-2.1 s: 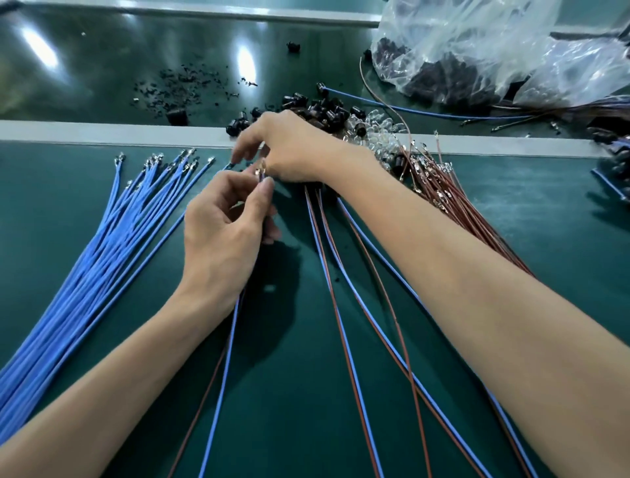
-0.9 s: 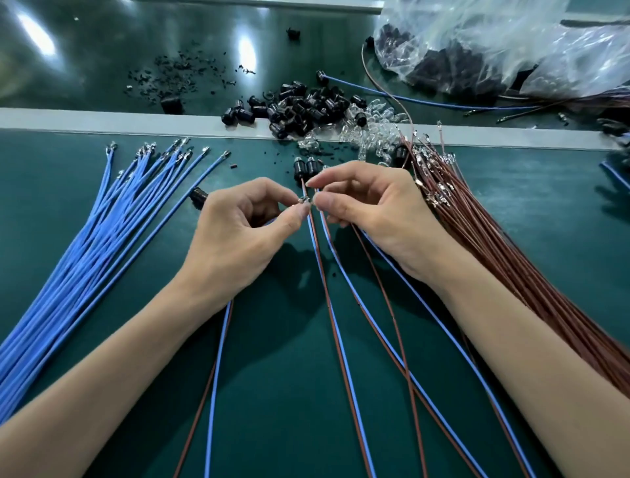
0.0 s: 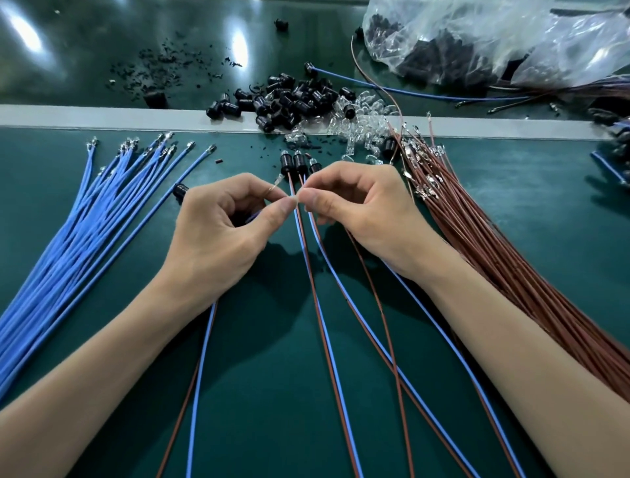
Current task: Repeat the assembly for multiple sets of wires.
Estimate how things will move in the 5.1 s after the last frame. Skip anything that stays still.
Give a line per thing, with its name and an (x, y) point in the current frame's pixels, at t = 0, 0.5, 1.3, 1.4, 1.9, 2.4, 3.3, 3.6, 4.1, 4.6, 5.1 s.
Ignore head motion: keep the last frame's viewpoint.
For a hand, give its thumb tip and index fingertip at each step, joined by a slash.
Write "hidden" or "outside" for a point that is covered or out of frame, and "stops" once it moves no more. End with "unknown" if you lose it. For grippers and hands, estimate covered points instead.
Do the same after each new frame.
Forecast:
blue and brown wire pair: (209, 329) (209, 330) (206, 328) (205, 327) (197, 326) (198, 327) (196, 331) (197, 333) (202, 331) stops
left hand: (299, 198)/(292, 208) (295, 197)/(290, 210) (297, 195)/(291, 214) (297, 195)/(293, 215) (297, 196)/(292, 216) (297, 201)/(296, 223) (294, 204)/(297, 228) (290, 203)/(294, 228) (293, 197)/(295, 219) (284, 191)/(288, 215) (290, 193)/(291, 216)
right hand: (297, 198)/(297, 194) (298, 204)/(293, 191) (294, 205)/(299, 196) (294, 206)/(300, 197) (298, 202)/(303, 189) (308, 194)/(300, 169) (300, 207)/(301, 182) (298, 212)/(294, 184) (300, 197)/(295, 185) (297, 197)/(295, 187) (297, 203)/(299, 180)

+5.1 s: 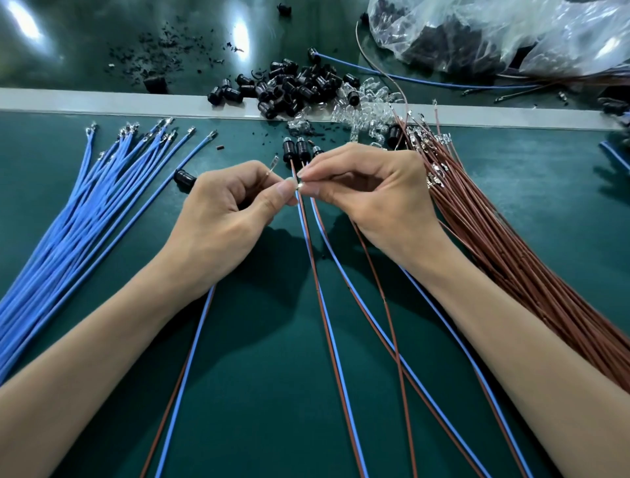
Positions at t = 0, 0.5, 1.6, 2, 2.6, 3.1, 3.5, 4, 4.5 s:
black plastic socket: hidden hidden (246, 217) (242, 219) (242, 229) (245, 238) (247, 246) (250, 255) (243, 270)
clear plastic insert: (302, 180) (302, 177) (299, 183) (299, 182) (297, 182) (302, 184) (304, 186) (301, 188) (299, 199)
left hand: (293, 179)/(295, 203) (291, 177)/(291, 200) (273, 154)/(270, 150) (268, 153)/(269, 144) (280, 165)/(283, 173) (283, 171)/(294, 188) (289, 175)/(299, 204) (293, 178)/(294, 215) (294, 195)/(292, 229)
right hand: (300, 191)/(303, 166) (304, 186)/(303, 161) (297, 192)/(298, 175) (297, 190)/(297, 172) (298, 191)/(296, 171) (295, 193)/(301, 169) (297, 193)/(301, 169) (299, 192)/(300, 171) (298, 203)/(292, 186)

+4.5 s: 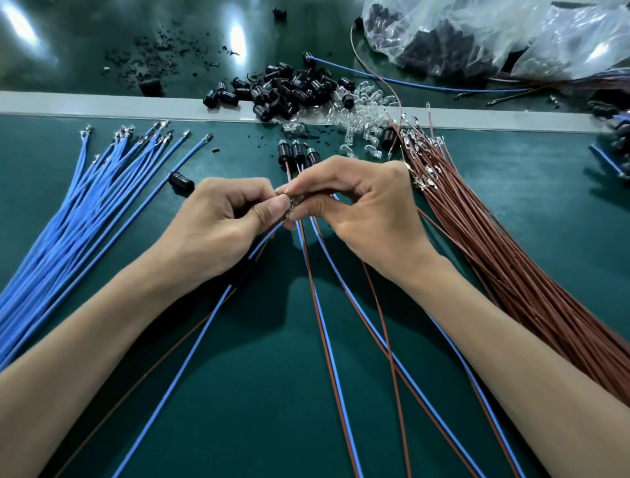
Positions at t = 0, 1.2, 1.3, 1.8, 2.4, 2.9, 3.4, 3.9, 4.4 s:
blue and brown wire pair: (211, 319) (206, 317) (206, 316) (178, 305) (177, 292) (190, 296) (206, 299) (202, 304) (196, 305)
black plastic socket: (240, 272) (237, 269) (237, 269) (241, 239) (245, 205) (259, 190) (279, 199) (289, 189) (289, 195)
clear plastic insert: (295, 201) (294, 202) (294, 201) (311, 170) (330, 152) (330, 155) (325, 166) (312, 177) (312, 180)
left hand: (291, 197)/(289, 230) (291, 198)/(287, 219) (304, 202)/(287, 221) (285, 183)/(292, 189) (270, 184)/(274, 186) (283, 188)/(265, 207) (287, 196)/(281, 217) (288, 196)/(285, 229) (286, 195)/(282, 234)
right hand: (294, 205)/(289, 188) (290, 200)/(288, 187) (293, 199)/(289, 188) (313, 172)/(309, 153) (328, 158)/(329, 135) (327, 161)/(327, 140) (326, 174)/(320, 152) (315, 182)/(304, 161) (296, 195)/(288, 167)

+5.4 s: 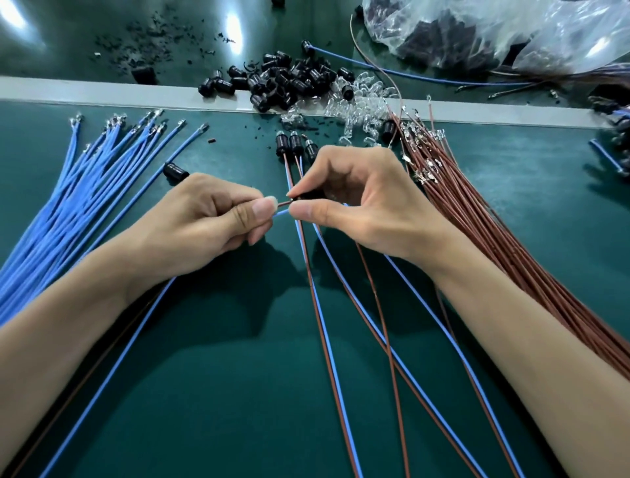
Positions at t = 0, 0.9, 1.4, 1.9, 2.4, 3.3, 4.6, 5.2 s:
blue and brown wire pair: (160, 298) (369, 321) stops
black plastic socket: (308, 197) hidden hidden hidden (323, 144) hidden hidden hidden
black plastic socket: hidden hidden hidden (253, 87) (237, 185) (272, 235) (256, 193) (261, 198)
brown wire: hidden (435, 289) (435, 289) (435, 289) (435, 289) (286, 232) (387, 53) (366, 52)
left hand: (280, 198)/(257, 245) (270, 199)/(261, 245) (254, 191)/(238, 235) (251, 193)/(243, 182) (271, 194)/(254, 163) (274, 187)/(286, 256) (278, 195)/(274, 200) (281, 201)/(280, 189)
right hand: (292, 213)/(295, 204) (288, 114)/(291, 123) (259, 98)/(253, 82) (257, 92)/(256, 85) (342, 160)/(359, 154) (339, 97)/(333, 106) (292, 109)/(293, 92) (278, 137)/(271, 141)

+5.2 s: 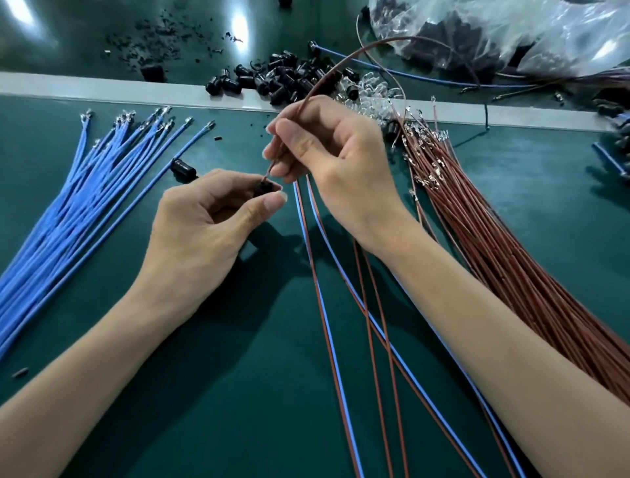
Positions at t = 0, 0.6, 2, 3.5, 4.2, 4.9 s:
black plastic socket: (264, 189) (265, 187) (256, 168) (277, 188) (281, 194) (280, 193)
brown wire: (369, 46) (384, 54) (365, 73) (302, 103) (271, 239) (262, 284)
left hand: (284, 193)/(282, 181) (286, 192)/(281, 176) (266, 181)/(245, 160) (291, 194)/(286, 185) (294, 202)/(293, 193) (297, 204)/(292, 195)
right hand: (281, 131)/(275, 134) (282, 125)/(276, 127) (284, 120)/(280, 120) (284, 109)/(279, 143) (258, 156)/(271, 181) (266, 157)/(276, 178)

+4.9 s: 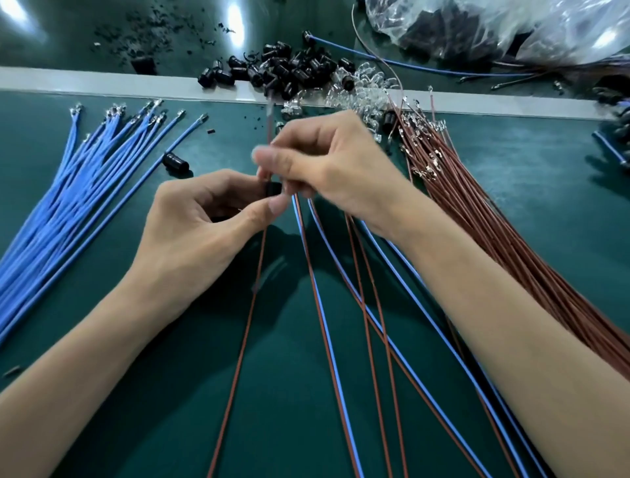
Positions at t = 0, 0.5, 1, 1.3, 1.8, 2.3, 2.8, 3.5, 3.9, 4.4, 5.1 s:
black plastic socket: (274, 188) (180, 148) (204, 151) (229, 171) (267, 194) (262, 186) (255, 180) (262, 188) stops
brown wire: (257, 281) (203, 271) (209, 283) (209, 300) (221, 309) (221, 301) (225, 286) (216, 295) (215, 296) (206, 303) (202, 303)
blue wire: (97, 236) (97, 236) (106, 165) (207, 143) (284, 112) (306, 88) (347, 42) (347, 33) (344, 31) (330, 64) (318, 87)
left hand: (291, 199)/(286, 190) (180, 135)/(184, 143) (207, 137)/(207, 147) (241, 169)/(235, 162) (276, 195)/(276, 191) (272, 186)/(275, 184) (268, 183)/(270, 180) (274, 190)/(277, 192) (275, 191)/(280, 191) (256, 178)/(280, 186) (260, 181)/(281, 186)
right hand: (259, 152)/(269, 173) (171, 168)/(158, 178) (150, 122)/(127, 134) (298, 95)/(287, 100) (259, 146)/(250, 157) (269, 135)/(268, 143) (306, 99)/(308, 107) (294, 114)/(295, 124) (294, 115)/(294, 127) (271, 156)/(274, 149) (262, 176)/(264, 174)

